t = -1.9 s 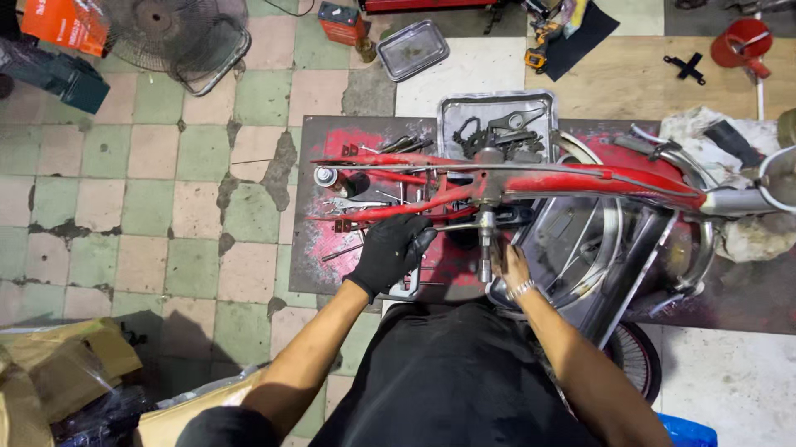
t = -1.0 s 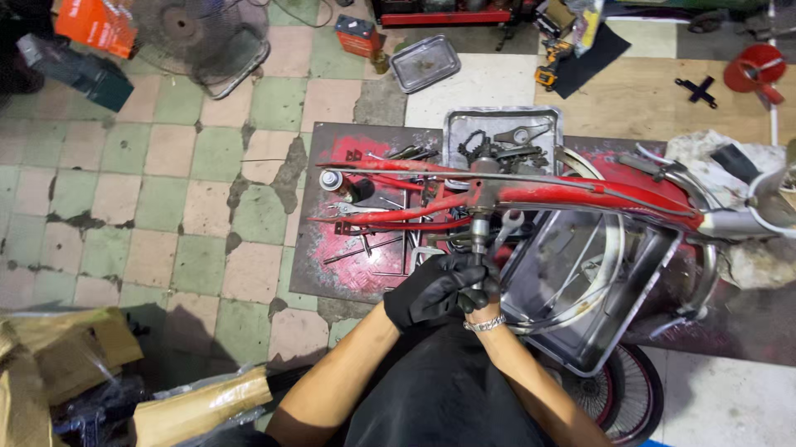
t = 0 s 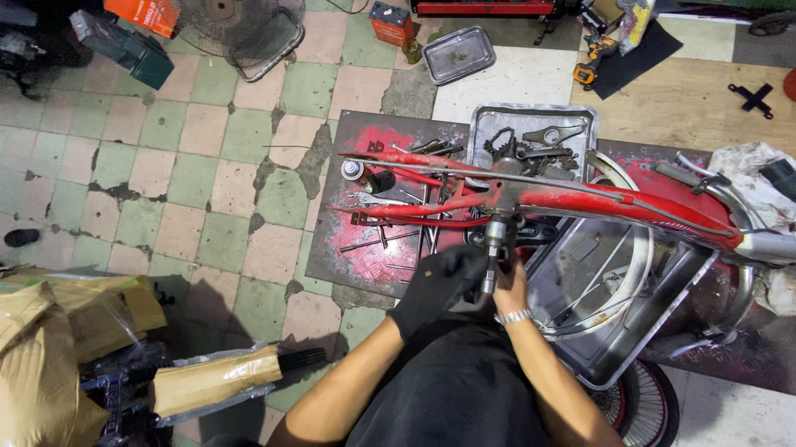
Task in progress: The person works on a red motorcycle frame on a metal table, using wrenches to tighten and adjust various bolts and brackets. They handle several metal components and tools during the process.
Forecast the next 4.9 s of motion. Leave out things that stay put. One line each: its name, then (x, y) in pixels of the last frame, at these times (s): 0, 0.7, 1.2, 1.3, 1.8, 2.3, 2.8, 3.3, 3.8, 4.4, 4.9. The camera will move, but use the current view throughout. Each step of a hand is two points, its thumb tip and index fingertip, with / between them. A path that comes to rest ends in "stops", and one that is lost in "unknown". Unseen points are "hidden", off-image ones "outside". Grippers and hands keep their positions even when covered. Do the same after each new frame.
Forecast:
crank arm with grey pedal: (507, 248) (455, 228) (458, 230) (459, 230) (462, 239) (456, 229) (453, 232) (442, 247) (457, 237) (459, 234) (446, 276)
open-ended wrench: (510, 255) (538, 288) (520, 280) (518, 277) (528, 290) (517, 283) (500, 283) (508, 284) (526, 290) (521, 284) (481, 289)
left hand: (482, 265)/(486, 262) (440, 237)/(437, 231) (450, 239)/(447, 229) (446, 238)/(444, 229) (451, 248)/(455, 234) (461, 236)/(441, 237) (460, 241)/(448, 235) (474, 248)/(462, 242) (453, 245)/(436, 239) (458, 244)/(435, 243) (484, 255)/(486, 249)
right hand: (489, 255)/(492, 255) (559, 309)/(566, 295) (539, 293)/(545, 281) (534, 289)/(553, 277) (539, 290)/(554, 288) (525, 288)/(536, 293) (493, 287)/(490, 282) (498, 292)/(515, 308) (549, 308)/(566, 307) (543, 299)/(569, 304) (467, 292)/(473, 286)

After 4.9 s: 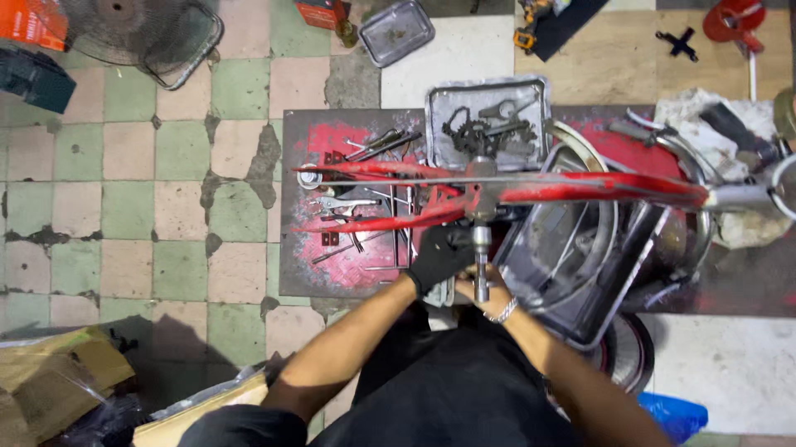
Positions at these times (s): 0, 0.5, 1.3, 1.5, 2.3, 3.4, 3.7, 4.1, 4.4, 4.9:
crank arm with grey pedal: (442, 279) (443, 234) (438, 245) (465, 273) (453, 278) (460, 378) (481, 401) (502, 420) (451, 421) (484, 374)
steel crank puller: (481, 264) (481, 264) (481, 264) (481, 264) (487, 257) (510, 305) (524, 325) (536, 335) (528, 373) (527, 310)
open-ended wrench: (473, 278) (522, 264) (511, 286) (495, 280) (533, 281) (510, 323) (534, 348) (535, 354) (553, 392) (534, 318)
left hand: (478, 252)/(478, 244) (445, 246)/(424, 245) (461, 246)/(451, 242) (487, 247)/(485, 240) (482, 245)/(485, 237) (496, 305)/(504, 332) (514, 335)/(524, 350) (528, 345)/(529, 345) (500, 380)/(508, 376) (505, 306)/(494, 303)
right hand: (459, 284)/(464, 277) (533, 282)/(538, 275) (509, 298)/(512, 279) (479, 297)/(480, 275) (484, 280)/(492, 285) (511, 349)/(495, 357) (538, 373)/(527, 388) (537, 374)/(529, 393) (567, 412)/(572, 420) (542, 353)/(543, 343)

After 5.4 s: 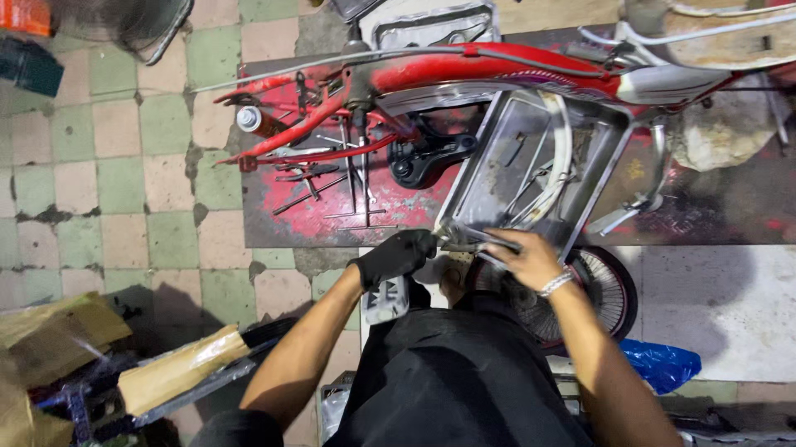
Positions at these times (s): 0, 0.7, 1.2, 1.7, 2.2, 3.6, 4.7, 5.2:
crank arm with grey pedal: (391, 292) (433, 288) (412, 311) (432, 297) (441, 301) (435, 302) (354, 267) (353, 273)
steel crank puller: (455, 242) (433, 210) (431, 230) (410, 221) (411, 220) (406, 236) (326, 222) (323, 180)
open-ended wrench: (485, 237) (442, 238) (523, 232) (449, 235) (452, 243) (441, 247) (366, 223) (375, 234)
left hand: (435, 244)/(432, 256) (418, 227)/(418, 230) (423, 245)/(435, 265) (431, 230)/(449, 221) (419, 226)/(415, 213) (400, 223)/(411, 244) (335, 221)/(337, 238) (347, 209)/(348, 210)
right hand: (482, 250)/(481, 231) (443, 253)/(447, 240) (513, 221)/(525, 226) (438, 255)/(442, 256) (442, 253)/(449, 268) (431, 257)/(436, 254) (354, 230)/(365, 238) (364, 242)/(370, 249)

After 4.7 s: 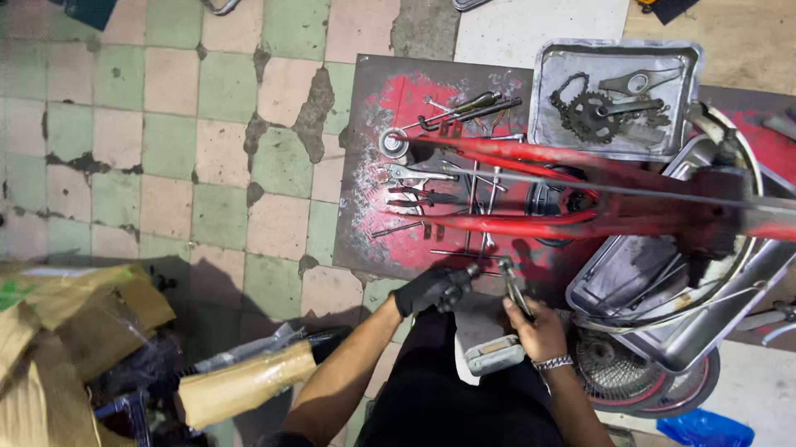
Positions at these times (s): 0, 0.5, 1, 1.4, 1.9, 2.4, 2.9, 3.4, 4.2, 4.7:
crank arm with grey pedal: (501, 348) (483, 340) (475, 355) (436, 342) (442, 357) (431, 317) (426, 250) (412, 250) stops
steel crank puller: (463, 279) (452, 212) stops
open-ended wrench: (517, 296) (511, 297) (506, 298) (522, 311) (515, 273) hidden hidden hidden hidden hidden
long steel combination wrench: (485, 217) (485, 217) (485, 217) (485, 217) (485, 217) (485, 217) (485, 217) (508, 193) (436, 280) (421, 266)
left hand: (465, 273)/(462, 292) (458, 242)/(454, 240) (495, 304)/(506, 302) (458, 333)/(454, 328) (424, 322)/(423, 322) (409, 287)/(410, 292) (391, 250)/(393, 252) (390, 265)/(387, 263) (374, 250)/(367, 248) (387, 253)/(379, 248)
right hand: (506, 304)/(509, 309) (502, 309)/(500, 311) (500, 315)/(490, 319) (516, 327)/(512, 322) (507, 268)/(514, 262) (495, 237)/(501, 230) (509, 183)/(516, 176) (515, 181)/(522, 173) (450, 295)/(457, 295) (438, 284)/(440, 276)

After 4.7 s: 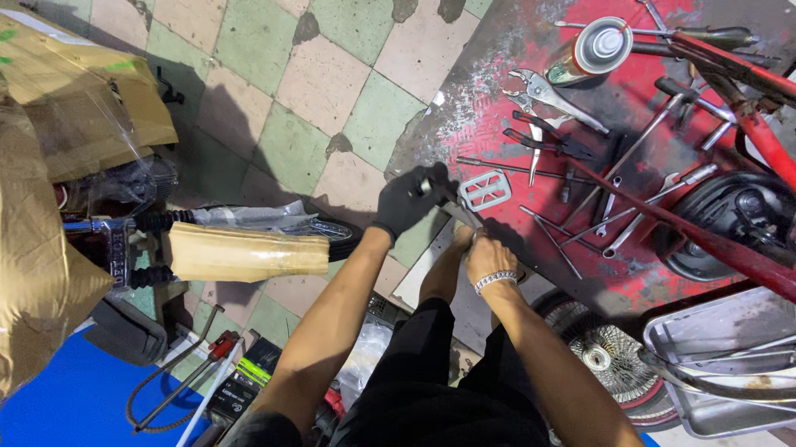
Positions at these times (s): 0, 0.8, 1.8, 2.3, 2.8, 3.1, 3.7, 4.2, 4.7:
crank arm with grey pedal: (473, 194) (475, 191) (462, 187) (477, 203) (470, 201) (466, 196) (471, 259) (473, 273) (463, 272)
long steel combination wrench: (470, 221) (464, 214) (464, 215) (475, 228) (468, 230) (468, 228) (472, 292) (470, 303) (467, 297)
left hand: (443, 190)/(434, 176) (452, 191)/(446, 181) (439, 212)/(439, 209) (450, 208)/(443, 211) (448, 188)/(437, 189) (444, 216)/(439, 219) (431, 282)/(423, 290) (439, 292)/(430, 303) (444, 333)/(442, 332)
right hand: (476, 248)/(481, 239) (475, 235)/(481, 246) (476, 238)/(484, 242) (483, 245)/(490, 251) (471, 245)/(479, 249) (459, 230)/(482, 248) (479, 299)/(479, 317) (480, 315)/(481, 331) (441, 319)/(436, 331)

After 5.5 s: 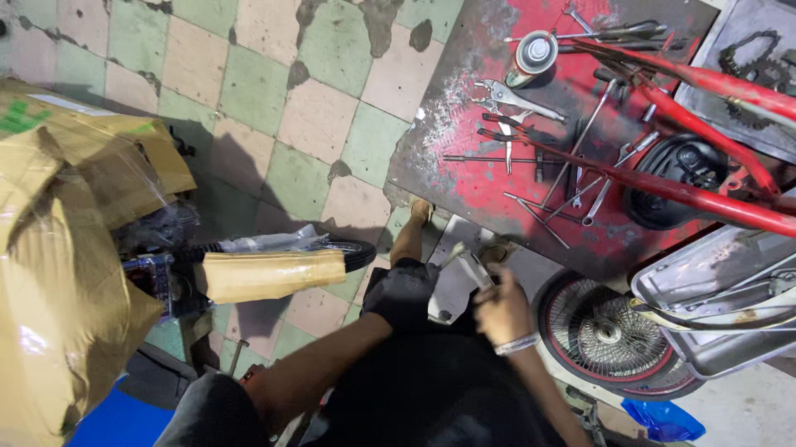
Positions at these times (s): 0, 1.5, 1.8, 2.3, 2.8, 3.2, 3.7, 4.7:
crank arm with grey pedal: (460, 258) (517, 305) (514, 263) (518, 323) (461, 243) (444, 211) (461, 215) (603, 389)
long steel combination wrench: (479, 271) (545, 273) (513, 309) (539, 259) (486, 266) (508, 214) (500, 208) hidden
left hand: (427, 283)/(425, 277) (465, 335)/(461, 328) (473, 294)/(464, 294) (460, 328)/(457, 313) (438, 287)/(434, 287) (415, 265)/(420, 262) (468, 274)/(462, 271) (664, 411)/(664, 403)
right hand: (485, 309)/(489, 275) (573, 262)/(571, 268) (517, 352)/(520, 328) (584, 221)/(572, 242) (519, 259)/(515, 275) (511, 225)/(504, 225) (466, 252)/(472, 242) (643, 375)/(649, 350)

